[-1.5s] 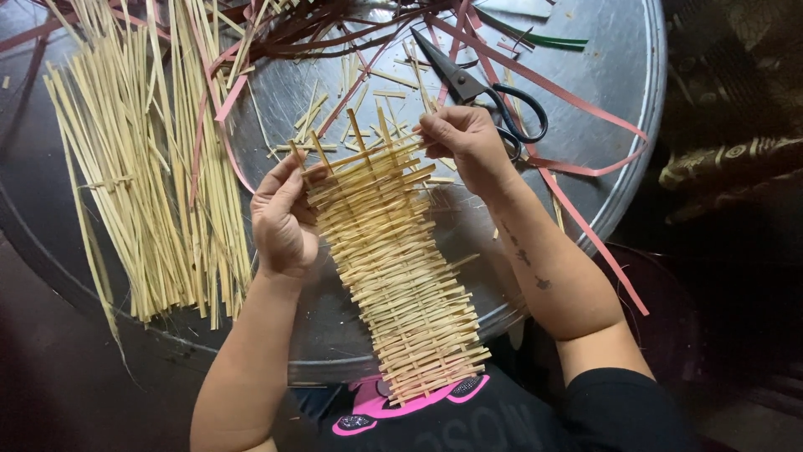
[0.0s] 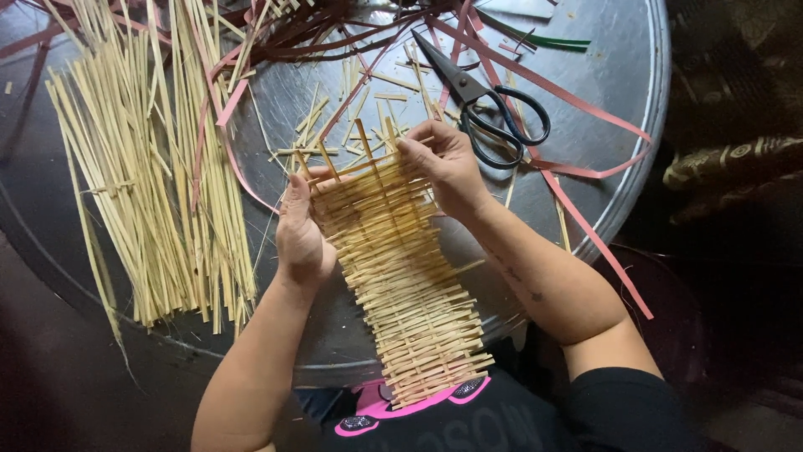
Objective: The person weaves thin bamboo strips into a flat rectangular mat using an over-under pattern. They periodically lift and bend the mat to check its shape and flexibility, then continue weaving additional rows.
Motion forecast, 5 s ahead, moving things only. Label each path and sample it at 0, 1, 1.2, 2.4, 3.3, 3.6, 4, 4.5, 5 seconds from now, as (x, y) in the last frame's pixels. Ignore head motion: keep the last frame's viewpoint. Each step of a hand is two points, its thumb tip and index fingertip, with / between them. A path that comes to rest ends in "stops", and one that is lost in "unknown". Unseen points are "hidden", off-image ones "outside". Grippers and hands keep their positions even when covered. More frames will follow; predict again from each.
woven bamboo mat: (399, 276) (400, 279) (338, 244) (258, 162) (354, 119) (366, 142) (363, 154) (352, 149) (359, 157)
left hand: (291, 175)/(327, 167) (325, 179)/(336, 173) (222, 154)/(229, 139) (109, 190)/(96, 170) (275, 268)/(273, 192) (243, 190)/(296, 174) (281, 198)/(279, 163) (251, 254)/(270, 180) (332, 254)/(287, 140)
right hand: (395, 140)/(399, 144) (398, 144)/(399, 142) (425, 112)/(427, 108) (455, 115)/(370, 142) (513, 79)/(436, 87) (474, 134)/(437, 101) (449, 205)/(415, 88) (439, 256)/(411, 112) (403, 279)/(414, 116)

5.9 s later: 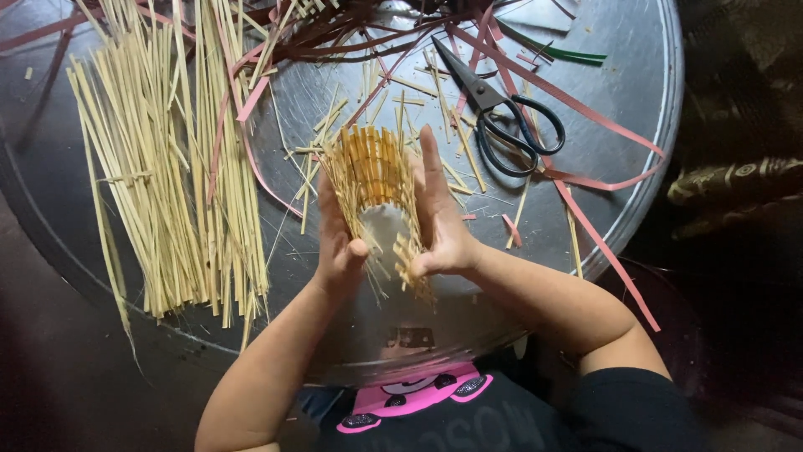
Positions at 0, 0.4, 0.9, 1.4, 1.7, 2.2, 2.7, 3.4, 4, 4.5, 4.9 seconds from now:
woven bamboo mat: (374, 169) (375, 172) (382, 173) (396, 197) (379, 189) (335, 163) (298, 132) (164, 120) (348, 146) (396, 179) (341, 205)
left hand: (362, 253)/(322, 163) (381, 249)/(326, 166) (377, 254)/(340, 158) (180, 201)/(281, 127) (154, 205)/(245, 122) (129, 234)/(217, 115) (182, 149)/(115, 154) (212, 163)/(198, 138) (371, 198)/(372, 194) (244, 157)/(243, 163) (250, 150)/(233, 142)
right hand: (405, 275)/(431, 125) (422, 286)/(422, 129) (414, 264)/(425, 123) (519, 155)/(456, 89) (565, 137)/(476, 81) (477, 136)/(457, 86) (453, 147)/(457, 100) (448, 132)/(449, 98) (438, 161)/(429, 114) (441, 172)/(431, 140) (403, 219)/(389, 192)

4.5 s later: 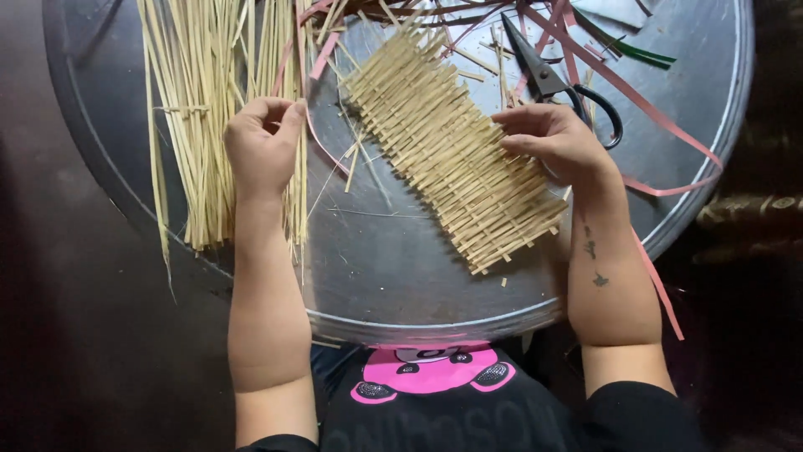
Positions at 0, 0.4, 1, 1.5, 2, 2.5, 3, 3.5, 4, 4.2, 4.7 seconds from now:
woven bamboo mat: (449, 151) (391, 168) (388, 217) (403, 240) (405, 242) (406, 244) (411, 245) stops
thin bamboo strip: (530, 135) (530, 135) (530, 135) (516, 136) (532, 101) (479, 87) (480, 71) (490, 85) (496, 87) (505, 67) (467, 88)
left hand: (306, 105)/(303, 111) (314, 98)/(296, 89) (349, 126)/(351, 119) (374, 135)/(374, 119) (378, 142)/(373, 119) (378, 133)/(379, 118) (395, 141)/(395, 128) (399, 145)/(399, 133) (396, 146)/(393, 132) (397, 145)/(395, 131) (399, 152)/(394, 132)
right hand: (498, 149)/(491, 116) (450, 191)/(440, 162) (527, 95)/(521, 98) (512, 129)/(516, 129) (538, 95)/(536, 87) (499, 109)/(492, 102) (507, 108)/(501, 99) (514, 99)/(505, 97) (526, 103)/(523, 83) (528, 102)/(524, 83) (505, 113)/(501, 106)

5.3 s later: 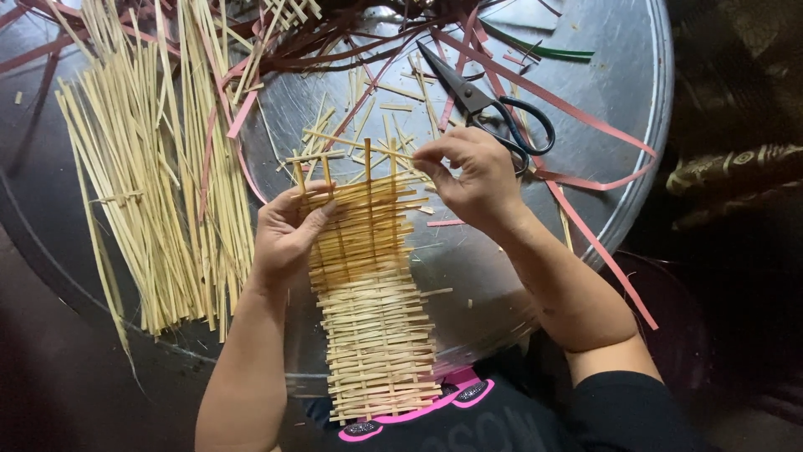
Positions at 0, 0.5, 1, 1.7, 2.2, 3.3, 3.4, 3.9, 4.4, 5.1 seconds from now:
thin bamboo strip: (360, 144) (347, 158) (350, 162) (354, 179) (355, 166) (353, 176) (354, 175) (355, 179) (355, 179) (354, 171)
left hand: (339, 207)/(332, 187) (341, 208)/(335, 187) (326, 202)/(329, 191) (336, 203)/(340, 193) (323, 202)/(302, 169) (316, 192)/(300, 187) (317, 192)/(302, 188) (321, 194)/(304, 194) stops
right hand: (418, 158)/(414, 155) (404, 170)/(402, 165) (406, 170)/(401, 167) (408, 178)/(405, 175) stops

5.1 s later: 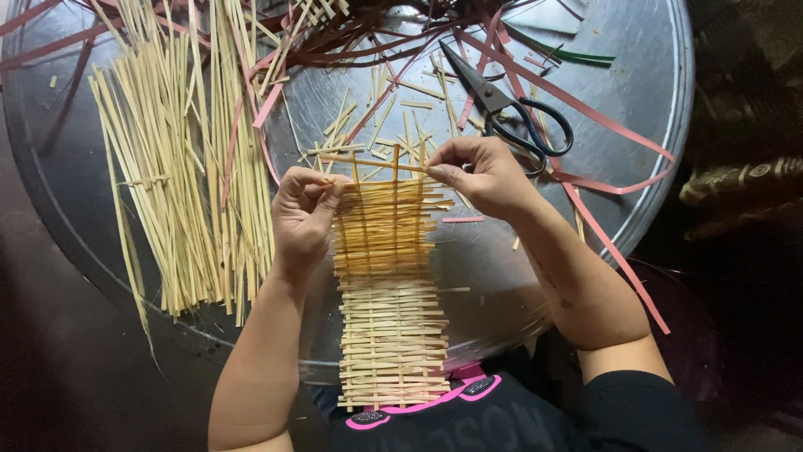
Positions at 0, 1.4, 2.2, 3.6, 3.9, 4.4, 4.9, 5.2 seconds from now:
woven bamboo mat: (389, 289) (390, 285) (392, 291) (392, 290) (391, 290) (393, 284) (391, 286) (343, 254)
left hand: (344, 184)/(327, 184) (329, 182)/(328, 166) (337, 169)/(335, 156) (329, 172)/(335, 172) (328, 170)/(334, 168) (328, 169)/(347, 164) (342, 179)/(342, 164) (248, 159)/(248, 152)
right hand: (430, 167)/(426, 167) (424, 150)/(432, 160) (370, 201)/(381, 154) (367, 206)/(369, 166) (378, 193)/(381, 148) (424, 164)/(416, 152) (439, 140)/(437, 134) (437, 148)/(440, 146)

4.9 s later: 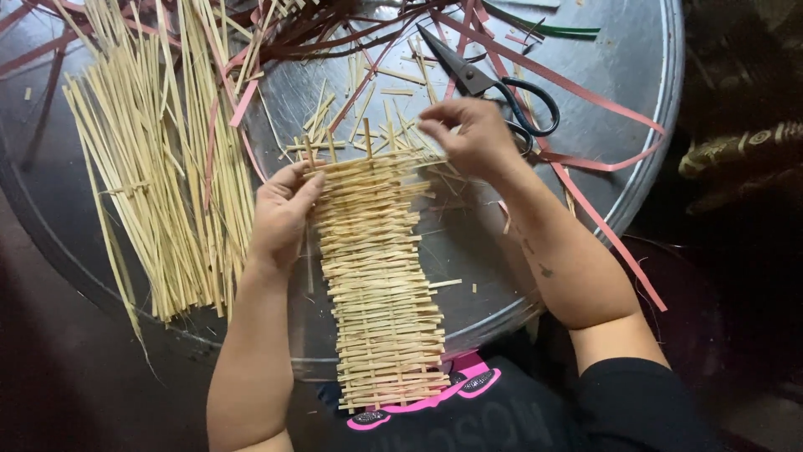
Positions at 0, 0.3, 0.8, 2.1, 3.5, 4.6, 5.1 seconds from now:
woven bamboo mat: (379, 279) (331, 250) (341, 258) (249, 300) (343, 264) (381, 285) (385, 288)
thin bamboo strip: hidden hidden hidden (307, 181) (362, 107) (367, 102) (357, 118)
left hand: (321, 173)/(321, 158) (224, 159)/(224, 152) (243, 164)/(242, 158) (143, 205)/(160, 202) (254, 157)/(255, 156) (317, 184)/(324, 178) (325, 186)/(328, 179)
right hand: (419, 126)/(417, 121) (419, 134)/(422, 132) (402, 157)/(397, 146) (321, 150)/(337, 156) (414, 126)/(407, 119) (420, 115)/(424, 118) (412, 136)/(407, 125)

